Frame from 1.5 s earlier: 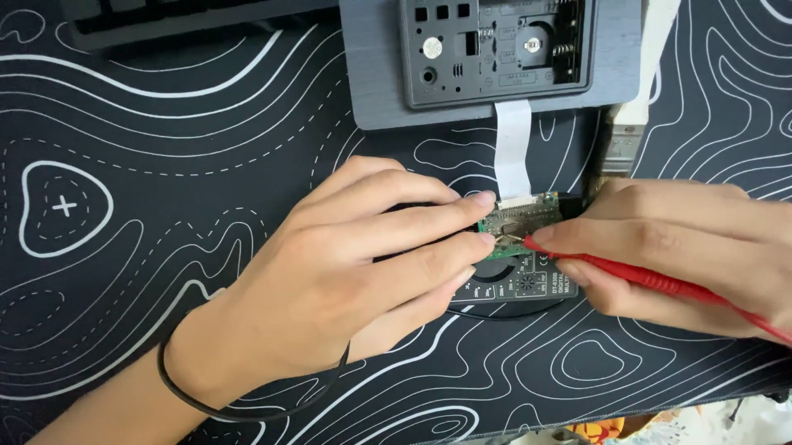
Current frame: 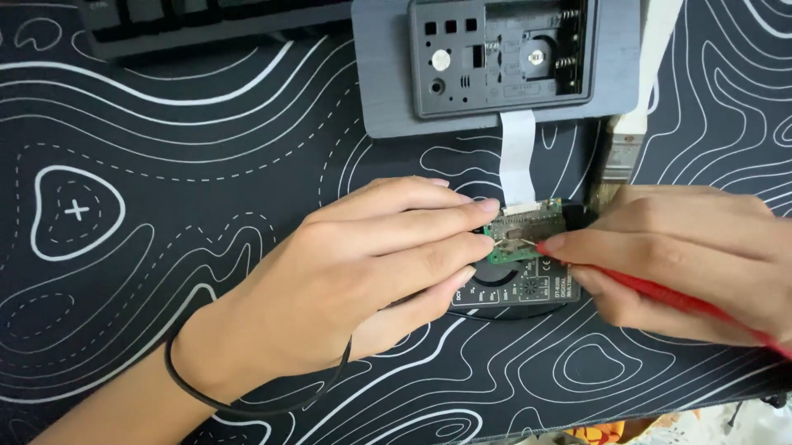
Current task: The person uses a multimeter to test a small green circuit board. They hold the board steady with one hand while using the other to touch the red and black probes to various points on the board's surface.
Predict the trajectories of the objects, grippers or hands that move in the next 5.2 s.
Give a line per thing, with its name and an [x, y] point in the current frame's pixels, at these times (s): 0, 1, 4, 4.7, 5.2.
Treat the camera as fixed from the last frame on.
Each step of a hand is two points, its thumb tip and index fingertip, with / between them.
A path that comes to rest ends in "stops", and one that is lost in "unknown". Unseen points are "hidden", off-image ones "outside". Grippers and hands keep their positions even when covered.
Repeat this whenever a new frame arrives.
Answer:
red multimeter probe: [637, 284] [647, 242] hidden [630, 301] [575, 311]
black multimeter probe: [408, 297] [423, 239] [423, 269] [421, 268] [411, 267]
left hand: [470, 275]/[486, 248] [495, 265]/[505, 240] [469, 252]/[503, 248] [472, 243]/[493, 251] [468, 245]/[490, 251]
right hand: [569, 276]/[544, 245] [582, 255]/[544, 222] unknown

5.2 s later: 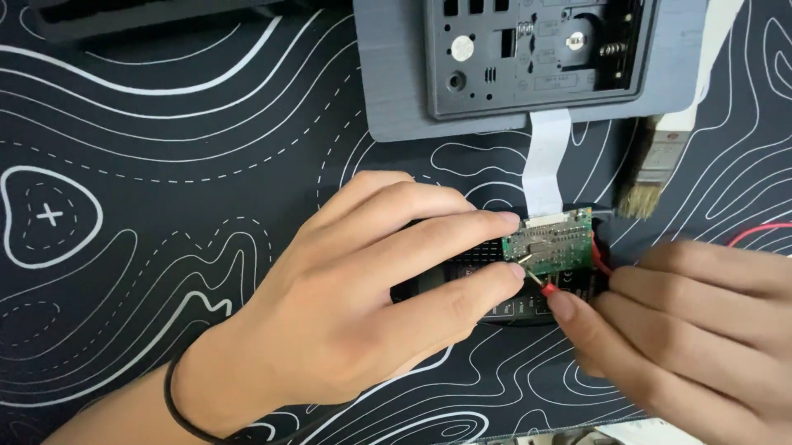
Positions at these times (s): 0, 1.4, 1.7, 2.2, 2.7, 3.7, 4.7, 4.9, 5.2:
red multimeter probe: [594, 329] [562, 322] [557, 320] [556, 308] [556, 307] [603, 341] [670, 307] [677, 294] [674, 274]
right hand: [572, 343]/[557, 307] [529, 303]/[563, 332] [532, 299]/[567, 338] [530, 299]/[564, 329] [528, 306]/[557, 327] [543, 302]/[575, 322] [587, 312]/[541, 280] stops

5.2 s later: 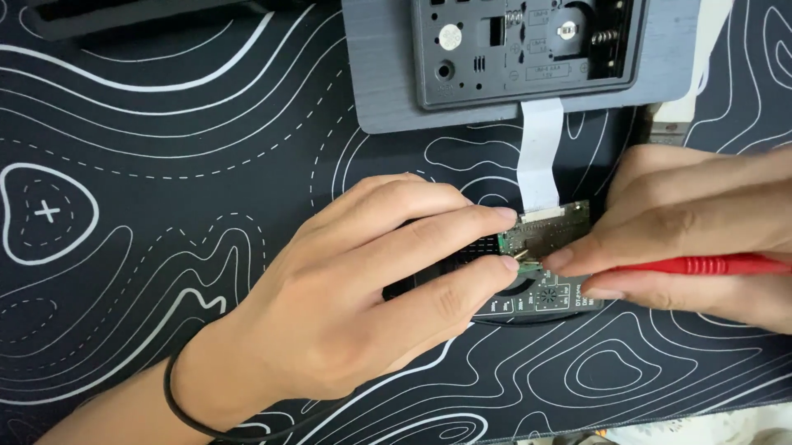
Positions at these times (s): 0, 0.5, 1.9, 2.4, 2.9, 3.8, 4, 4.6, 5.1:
red multimeter probe: [674, 266] [682, 301] [553, 271] [553, 273] [671, 319] [689, 288] [693, 283] [710, 298] [688, 299]
black multimeter probe: [408, 289] [408, 288] [410, 288] [410, 287] [407, 285] [408, 280] [406, 280] [400, 327] [398, 329]
left hand: [484, 268]/[496, 268] [481, 265]/[498, 265] [488, 264]/[498, 265] [491, 265]/[498, 267] [489, 262]/[500, 263] [502, 269]/[506, 264] [496, 273]/[509, 264] [483, 279]/[505, 263] [485, 281]/[502, 264]
right hand: [587, 308]/[540, 275] [566, 307]/[547, 286] [587, 316]/[546, 288] [582, 305]/[546, 283] [576, 277]/[560, 261] [604, 271]/[566, 237] [601, 259]/[569, 241] [604, 259]/[580, 248] [586, 290]/[559, 268]

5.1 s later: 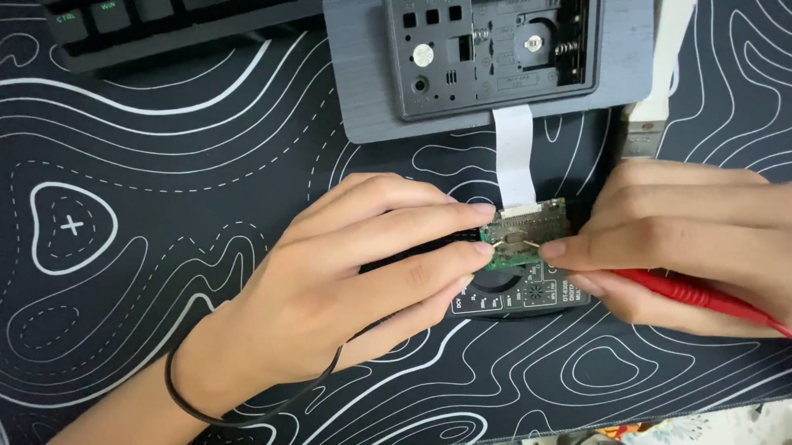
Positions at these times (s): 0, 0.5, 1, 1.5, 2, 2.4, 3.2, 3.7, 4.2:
red multimeter probe: [656, 283] [629, 273] [643, 279] [663, 264] [651, 273] [676, 273] [665, 254] [683, 243] [679, 242]
black multimeter probe: [386, 318] [387, 318] [387, 319] [385, 315] [398, 314] stops
left hand: [465, 271]/[480, 255] [464, 270]/[479, 254] [464, 271]/[478, 254] [463, 274]/[477, 257] [484, 271]/[495, 255] [478, 271]/[494, 254] [489, 262]/[503, 244] [481, 271]/[497, 253] [480, 271]/[497, 254]
right hand: [565, 280]/[537, 259] [561, 285]/[523, 238] [565, 279]/[532, 242] [583, 257]/[559, 222] [580, 248]/[563, 227] [580, 249]/[568, 237] [586, 259]/[556, 221] [606, 232]/[578, 215] [589, 246]/[563, 220]

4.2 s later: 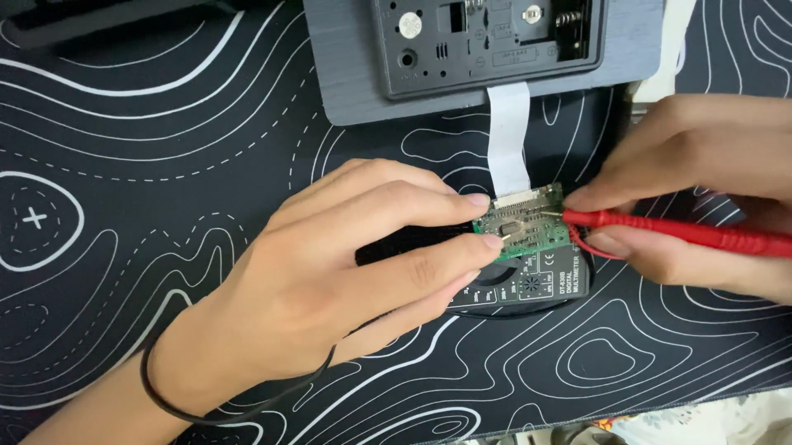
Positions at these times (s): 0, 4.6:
black multimeter probe: [384, 314] [396, 283]

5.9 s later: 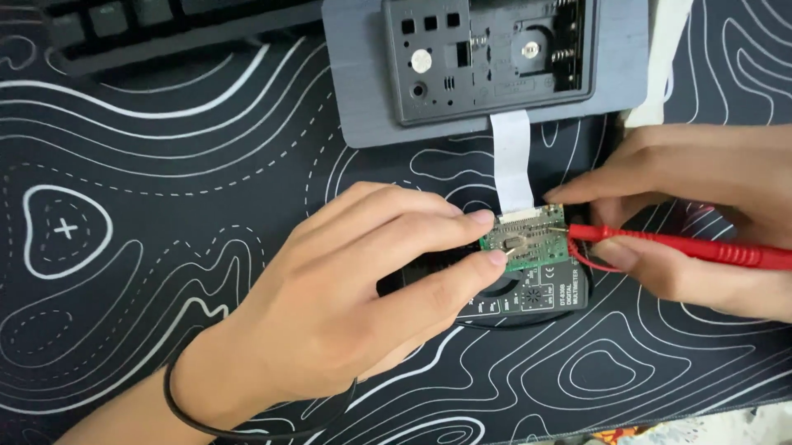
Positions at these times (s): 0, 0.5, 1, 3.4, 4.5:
red multimeter probe: [681, 245] [691, 230] [680, 228] [677, 227] [656, 237]
right hand: [605, 238]/[551, 195] [609, 232]/[553, 197] [590, 241]/[570, 224] [576, 247]/[540, 225] [556, 252]/[524, 224]

